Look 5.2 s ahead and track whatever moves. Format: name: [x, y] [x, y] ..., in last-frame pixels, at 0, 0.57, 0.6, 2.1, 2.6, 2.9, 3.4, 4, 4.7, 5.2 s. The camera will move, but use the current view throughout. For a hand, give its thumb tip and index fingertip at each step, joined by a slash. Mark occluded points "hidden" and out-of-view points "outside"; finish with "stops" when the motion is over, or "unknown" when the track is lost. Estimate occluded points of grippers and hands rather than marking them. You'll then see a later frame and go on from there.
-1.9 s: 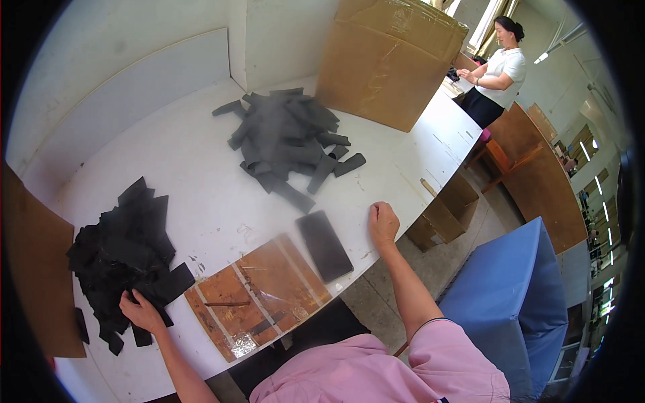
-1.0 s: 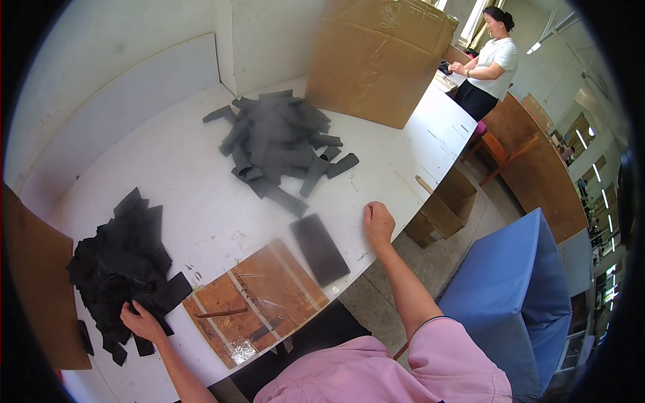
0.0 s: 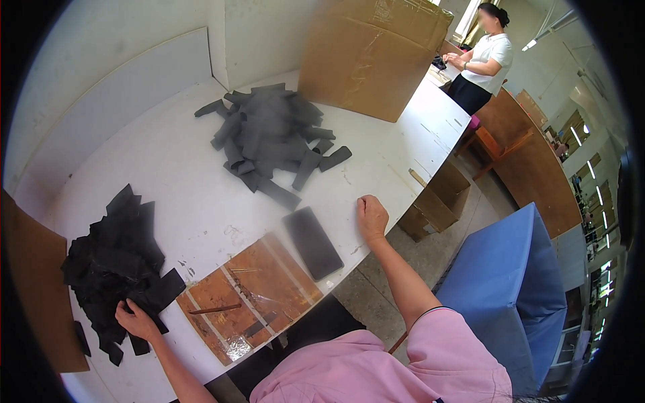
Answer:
dark grey fabric sleeve: hidden hidden hidden hidden [129, 320] [139, 334] [203, 334] [244, 338] [262, 319] [270, 306]
left hand: [126, 300]/[121, 303] [126, 300]/[121, 303] [126, 300]/[121, 303] [120, 296]/[121, 304] [93, 325]/[95, 329] [120, 336]/[114, 325] [182, 340]/[175, 330] [232, 340]/[226, 326] [238, 324]/[240, 315] [250, 326]/[254, 320]
right hand: [362, 201]/[363, 202] [362, 202]/[364, 202] [362, 202]/[364, 202] [359, 202]/[362, 204] [359, 202]/[361, 203] [360, 201]/[362, 202] [334, 270]/[334, 267] [251, 330]/[249, 326] [256, 322]/[256, 316] [272, 306]/[276, 303]

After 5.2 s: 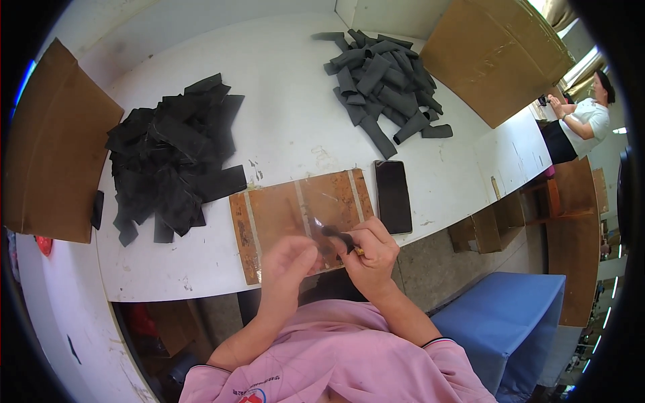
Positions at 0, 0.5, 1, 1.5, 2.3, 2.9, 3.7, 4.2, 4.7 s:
dark grey fabric sleeve: [338, 238] [331, 238] [299, 235] [303, 237] [285, 254] [301, 281] [301, 253] [294, 207] [293, 207]
left hand: [311, 249]/[315, 246] [309, 254]/[312, 250] [286, 254]/[282, 255] [294, 258]/[289, 258] [283, 268]/[278, 255] [289, 282]/[290, 259] [285, 257]/[285, 236] [271, 202]/[294, 174] [287, 199]/[294, 198]
right hand: [339, 238]/[346, 237] [340, 254]/[341, 243] [303, 280]/[310, 243] [301, 264]/[310, 251] [292, 264]/[288, 262] [301, 267]/[302, 272] [308, 234]/[314, 230] [307, 189]/[311, 207] [302, 193]/[304, 208]

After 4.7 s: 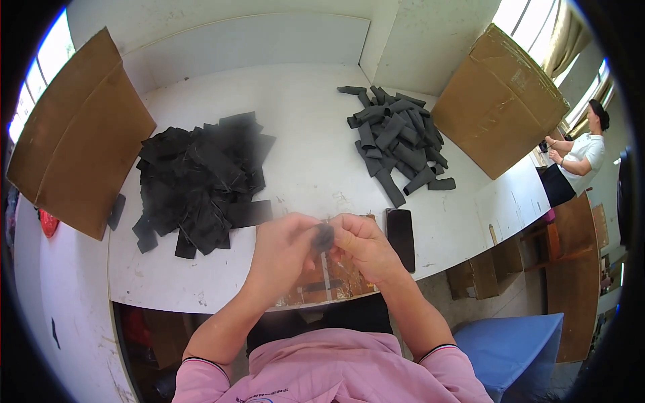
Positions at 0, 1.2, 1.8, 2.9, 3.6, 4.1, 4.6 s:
dark grey fabric sleeve: [322, 238] [315, 243] [328, 243] [329, 247] [306, 236] [316, 242] [315, 244]
left hand: [319, 231]/[324, 231] [296, 238]/[309, 225] [317, 238]/[318, 230] [333, 238]/[331, 229] [282, 222]/[293, 222] [317, 235]/[316, 229] [315, 235]/[313, 232]
right hand: [331, 227]/[331, 240] [321, 232]/[322, 244] [332, 242]/[331, 228] [316, 257]/[321, 248] [313, 254]/[329, 255] [314, 255]/[329, 259] [313, 256]/[325, 261]

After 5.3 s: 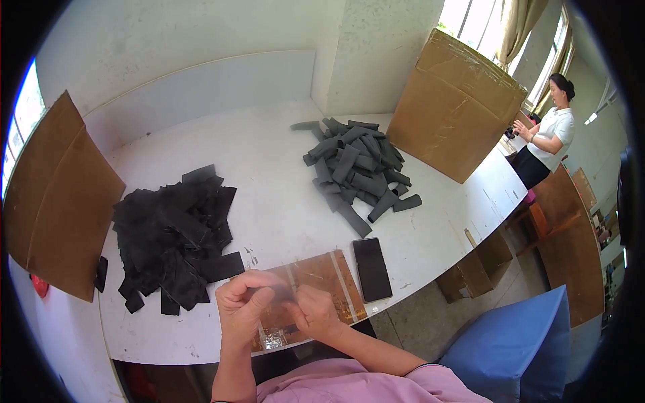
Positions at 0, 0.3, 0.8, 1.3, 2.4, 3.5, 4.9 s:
dark grey fabric sleeve: [280, 293] [280, 294] [271, 297] [271, 294] [260, 292] [303, 186] [303, 186]
dark grey fabric sleeve: [222, 267] [222, 267] [222, 267] [222, 267] [222, 267] [225, 261] [296, 312]
thin brown wooden stick: hidden hidden hidden hidden hidden [301, 294] [286, 291]
left hand: [274, 291]/[276, 286] [272, 292]/[274, 287] [277, 297]/[275, 287] [279, 290]/[274, 288] [266, 299]/[264, 300] [221, 270]/[218, 269] [283, 324]/[285, 324]
right hand: [285, 302]/[297, 306] [284, 303]/[296, 306] [284, 304]/[296, 307] [280, 304]/[291, 306] [281, 306]/[296, 304] [319, 270]/[322, 269] [312, 325]/[305, 316]

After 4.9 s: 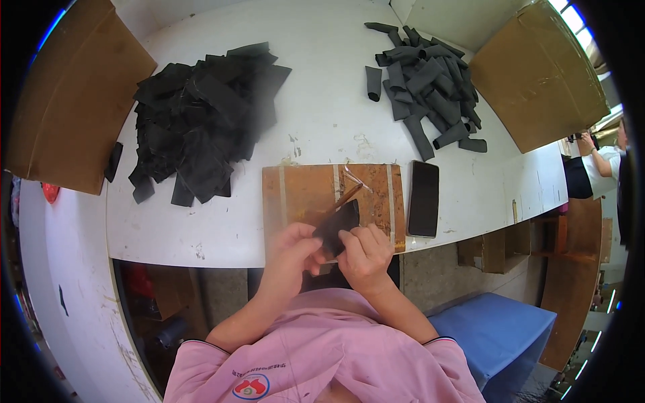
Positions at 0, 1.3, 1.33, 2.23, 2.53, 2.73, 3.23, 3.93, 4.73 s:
dark grey fabric sleeve: [338, 228] [321, 211] [322, 209] [366, 235] [341, 199] [333, 187] [354, 194] [362, 200] [370, 197]
left hand: [317, 238]/[318, 239] [302, 234]/[299, 217] [304, 238]/[301, 220] [333, 215]/[348, 192] [314, 188]/[335, 168] [307, 184]/[327, 157] [340, 195]/[342, 182] [373, 213]/[359, 203] [366, 200]/[362, 191]
right hand: [348, 247]/[345, 234] [330, 238]/[331, 244] [330, 237]/[331, 243] [375, 200]/[372, 212] [352, 185]/[353, 199] [348, 178]/[349, 193] [348, 184]/[345, 190] [341, 213]/[349, 208] [336, 212]/[342, 202]

